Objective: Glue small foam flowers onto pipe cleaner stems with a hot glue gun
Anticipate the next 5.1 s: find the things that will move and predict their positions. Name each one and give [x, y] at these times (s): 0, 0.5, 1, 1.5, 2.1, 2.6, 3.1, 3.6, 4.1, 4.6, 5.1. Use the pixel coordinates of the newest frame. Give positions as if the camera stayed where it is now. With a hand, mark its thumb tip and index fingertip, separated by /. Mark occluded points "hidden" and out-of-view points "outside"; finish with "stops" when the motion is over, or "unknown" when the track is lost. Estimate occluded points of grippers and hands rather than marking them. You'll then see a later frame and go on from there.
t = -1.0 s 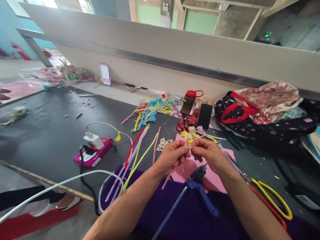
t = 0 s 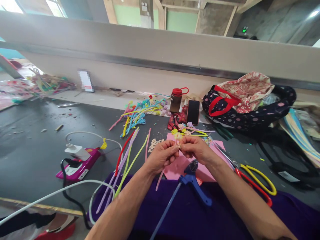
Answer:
right hand: [181, 148]/[182, 149] [181, 147]/[183, 149] [180, 146]/[182, 148] [182, 143]/[181, 143] [179, 147]/[180, 148] [180, 146]/[181, 147] [180, 147]/[181, 148] [181, 147]/[182, 148] [181, 147]/[182, 148] [179, 146]/[178, 147] [178, 147]/[179, 149]

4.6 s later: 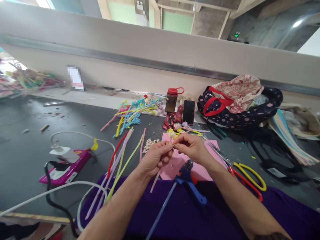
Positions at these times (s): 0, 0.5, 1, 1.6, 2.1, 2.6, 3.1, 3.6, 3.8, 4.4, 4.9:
pink pipe cleaner with cream foam flower: [160, 171] [160, 170] [159, 170] [159, 170] [160, 171] [158, 172] [160, 164] [161, 164] [160, 163] [157, 160] [160, 160]
blue hot glue gun: [185, 176] [185, 176] [185, 176] [185, 176] [185, 176] [185, 176] [185, 176] [185, 176] [185, 176] [194, 174] [206, 155]
left hand: [172, 145]/[170, 150] [173, 147]/[172, 150] [173, 145]/[169, 150] [172, 145]/[170, 151] [173, 147]/[171, 151] [172, 145]/[170, 149] [172, 143]/[172, 147] [172, 144]/[172, 149] [171, 143]/[171, 149] [167, 141]/[166, 146] [167, 142]/[167, 147]
right hand: [174, 146]/[174, 147] [173, 147]/[174, 149] [174, 146]/[174, 146] [175, 146]/[175, 149] [176, 148]/[175, 150] [177, 146]/[177, 146] [178, 147]/[178, 147] [176, 146]/[173, 147] [184, 165]/[184, 161] [197, 187]/[194, 178] [204, 166]/[189, 161]

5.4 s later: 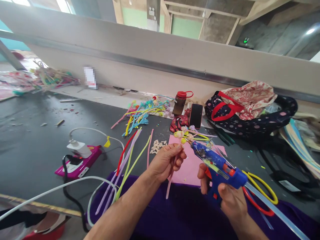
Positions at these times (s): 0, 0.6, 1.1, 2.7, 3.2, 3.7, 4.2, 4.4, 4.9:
blue hot glue gun: [219, 167] [217, 166] [217, 165] [214, 165] [212, 166] stops
right hand: [220, 183]/[200, 169] [216, 181]/[202, 167] [215, 181]/[203, 165] [212, 180]/[201, 171] [209, 181]/[200, 172] [208, 180]/[199, 172] [208, 180]/[200, 172] [207, 181]/[199, 175] [208, 181]/[199, 176]

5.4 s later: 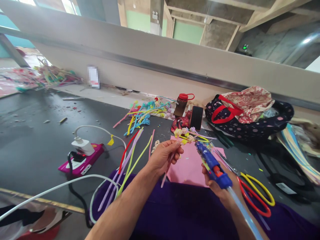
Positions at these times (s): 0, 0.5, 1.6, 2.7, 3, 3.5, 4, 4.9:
pink pipe cleaner with cream foam flower: [170, 161] [169, 159] [178, 165] [181, 162] stops
blue hot glue gun: [213, 166] [197, 176] [194, 175] stops
left hand: [181, 143]/[180, 149] [180, 142]/[177, 147] [188, 149]/[188, 155] [192, 155]/[192, 160] [192, 158]/[191, 163] stops
right hand: [207, 178]/[206, 173] [200, 184]/[204, 181] [194, 154]/[189, 153] [204, 148]/[202, 149] [202, 150]/[199, 152] [200, 152]/[197, 153] stops

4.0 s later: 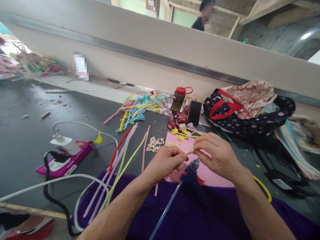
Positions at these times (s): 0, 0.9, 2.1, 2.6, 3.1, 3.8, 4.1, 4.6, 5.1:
pink pipe cleaner with cream foam flower: [174, 163] [174, 162] [175, 156] [180, 154] [181, 155] [181, 156] [182, 156] [183, 156] [169, 165]
left hand: [187, 156]/[187, 163] [187, 156]/[186, 164] [186, 150]/[185, 155] [186, 151]/[186, 157] [186, 153]/[188, 156] [188, 152]/[189, 156] [189, 153]/[190, 157] [190, 155]/[191, 157] [178, 146]/[183, 150]
right hand: [197, 151]/[195, 151] [197, 151]/[193, 153] [202, 147]/[201, 145] [200, 150]/[196, 139] [199, 148]/[196, 140] [195, 153]/[193, 137] [196, 153]/[193, 139] [194, 151]/[192, 140] [212, 141]/[205, 137]

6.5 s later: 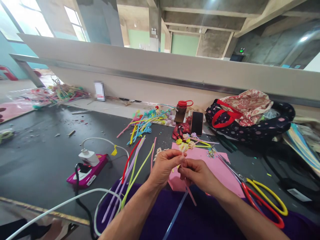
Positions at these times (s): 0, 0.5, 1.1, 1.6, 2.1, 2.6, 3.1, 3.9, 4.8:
pink pipe cleaner with cream foam flower: [184, 176] [189, 162] [182, 163] [184, 165] [174, 157] [169, 153] [183, 189] [181, 177] [181, 178]
blue hot glue gun: [193, 185] [193, 185] [193, 185] [193, 185] [193, 185] [199, 186] [217, 170] [219, 178] [216, 175]
left hand: [184, 158]/[184, 161] [181, 157]/[181, 160] [191, 166]/[195, 164] [193, 167]/[197, 167] [185, 157]/[186, 158] [179, 151]/[180, 152] [176, 149]/[178, 151] [185, 154]/[185, 160] [185, 154]/[185, 160]
right hand: [180, 169]/[182, 177] [198, 167]/[196, 169] [210, 170]/[206, 162] [207, 176]/[203, 164] [208, 188]/[207, 180] [205, 199]/[205, 191] [222, 185]/[199, 178] [216, 198]/[203, 193] [213, 194]/[203, 189]

